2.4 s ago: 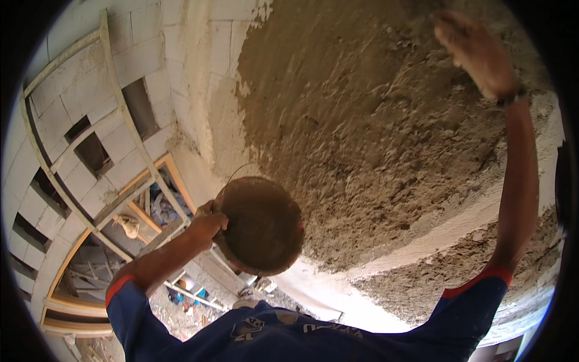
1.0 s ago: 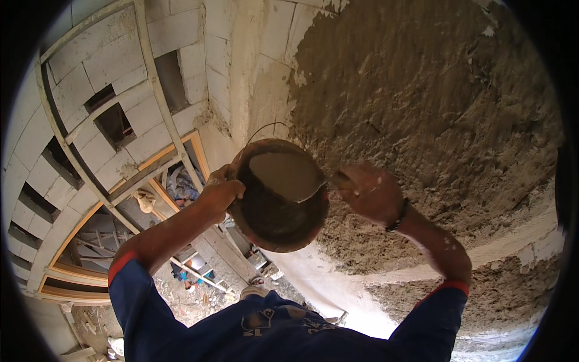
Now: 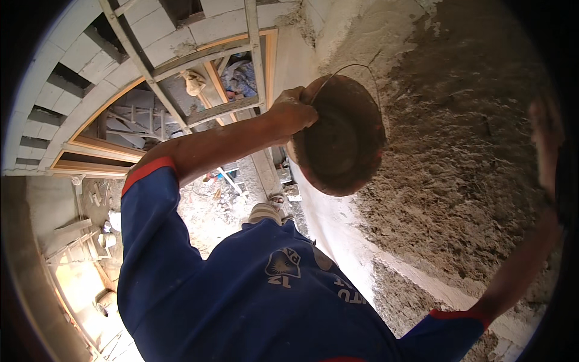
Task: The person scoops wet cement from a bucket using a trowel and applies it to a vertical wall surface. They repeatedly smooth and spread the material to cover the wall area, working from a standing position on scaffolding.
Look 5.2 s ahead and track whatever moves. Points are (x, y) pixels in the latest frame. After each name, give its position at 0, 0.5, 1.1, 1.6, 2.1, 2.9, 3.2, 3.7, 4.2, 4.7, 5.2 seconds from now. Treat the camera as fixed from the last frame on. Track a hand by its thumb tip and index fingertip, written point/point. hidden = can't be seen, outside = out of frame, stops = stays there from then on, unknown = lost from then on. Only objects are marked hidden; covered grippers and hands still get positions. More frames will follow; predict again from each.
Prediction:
round cement bucket with wire handle: (338, 136) (355, 154) (350, 142) (351, 92) (332, 71) (351, 65) (348, 70) (346, 48) (338, 52) (355, 51) (353, 59)
metal trowel with wooden handle: (389, 147) (372, 164) (340, 159) (363, 99) (431, 30) (372, 91) (343, 98) (367, 28) hidden (391, 60) (346, 89)
left hand: (314, 116)/(314, 108) (331, 133)/(334, 122) (333, 117)/(337, 108) (320, 72)/(326, 64) (302, 52)/(313, 45) (333, 43)/(342, 40) (331, 47)/(340, 44) (317, 22)/(328, 20) (312, 29)/(321, 25) (333, 27)/(339, 23) (340, 33)/(347, 31)
right hand: (530, 101)/(530, 96) (399, 167)/(400, 161) (350, 178)/(349, 168) (396, 134)/(402, 115) (470, 63)/(476, 68) (383, 104)/(381, 99) (353, 116)/(354, 109) (415, 64)/(417, 54) unknown

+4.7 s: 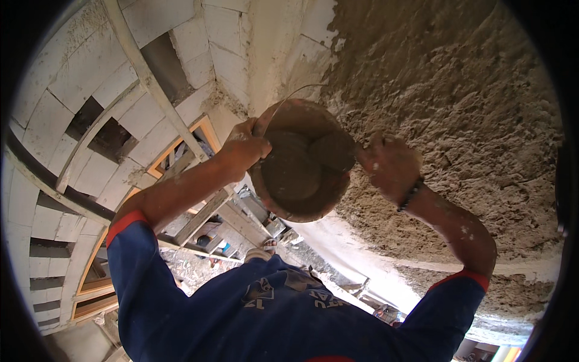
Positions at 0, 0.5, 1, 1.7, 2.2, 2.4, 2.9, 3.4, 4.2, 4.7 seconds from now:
round cement bucket with wire handle: (299, 161) (302, 171) (288, 158) (278, 162) (297, 162) (310, 166) (313, 168) (287, 162) (294, 170) (317, 173)
metal trowel with wooden handle: (335, 151) (307, 190) (305, 153) outside (332, 152) (332, 174) (308, 170) (349, 77) (373, 109) (336, 179)
left hand: (267, 147)/(269, 135) (278, 153)/(280, 139) (252, 149)/(255, 134) (244, 155)/(246, 143) (265, 150)/(269, 133) (286, 149)/(291, 132) (279, 150)/(284, 130) (248, 152)/(253, 134) (259, 157)/(260, 142) (294, 150)/(298, 131)
right hand: (368, 159)/(367, 148) (327, 201)/(322, 192) (350, 171)/(344, 154) (433, 30)/(440, 17) (357, 159)/(355, 152) (350, 183)/(344, 173) (343, 192)/(340, 175) (449, 118)/(447, 88) (423, 120)/(421, 96) (354, 185)/(349, 178)

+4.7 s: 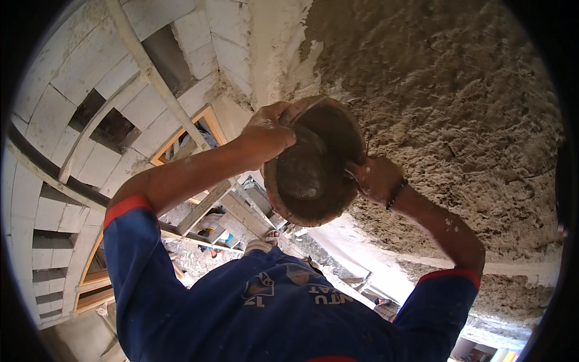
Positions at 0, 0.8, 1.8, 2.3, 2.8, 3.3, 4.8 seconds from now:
round cement bucket with wire handle: (314, 161) (312, 150) (294, 165) (327, 164) (326, 172) (316, 155) (324, 200)
metal trowel with wooden handle: (336, 168) (338, 131) (420, 54) (355, 156) (334, 195) (337, 149) (358, 193)
left hand: (291, 138)/(296, 118) (266, 130)/(270, 111) (259, 151)/(261, 131) (303, 136)/(302, 114) (317, 145)/(308, 112) (273, 133)/(269, 103) (299, 188)/(294, 168)
right hand: (354, 175)/(349, 168) (398, 151)/(392, 131) (485, 92)/(479, 72) (380, 173)/(374, 157) (349, 204)/(348, 191) (389, 173)/(386, 151) (385, 203)/(384, 194)

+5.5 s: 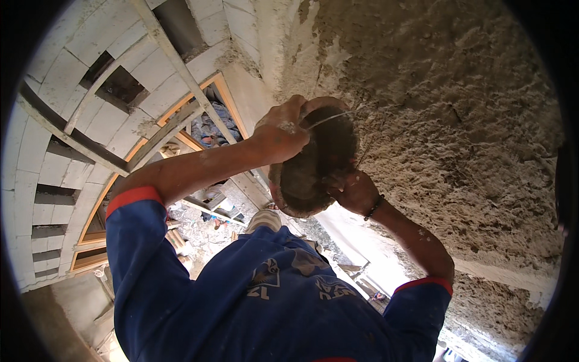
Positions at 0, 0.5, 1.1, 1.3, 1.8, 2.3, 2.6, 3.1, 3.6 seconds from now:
round cement bucket with wire handle: (313, 157) (289, 143) (263, 137) (265, 140) (296, 160) (327, 187) (337, 191) (324, 193) (297, 182)
metal trowel with wooden handle: (321, 181) (299, 145) (323, 85) (416, 22) (326, 162) (345, 186) (347, 186) (322, 199) (330, 185)
left hand: (300, 133)/(299, 107) (253, 134)/(250, 117) (231, 140)/(229, 124) (236, 141)/(234, 126) (267, 154)/(266, 133) (299, 176)/(298, 154) (315, 179)/(313, 157) (294, 185)/(291, 167) (272, 181)/(265, 165)
right hand: (330, 190)/(329, 176) (335, 170)/(334, 150) (376, 101)/(383, 94) (446, 57)/(430, 47) (360, 182)/(352, 168) (361, 198)/(358, 186) (361, 194)/(364, 189) (349, 218)/(347, 202) (384, 202)/(386, 183)

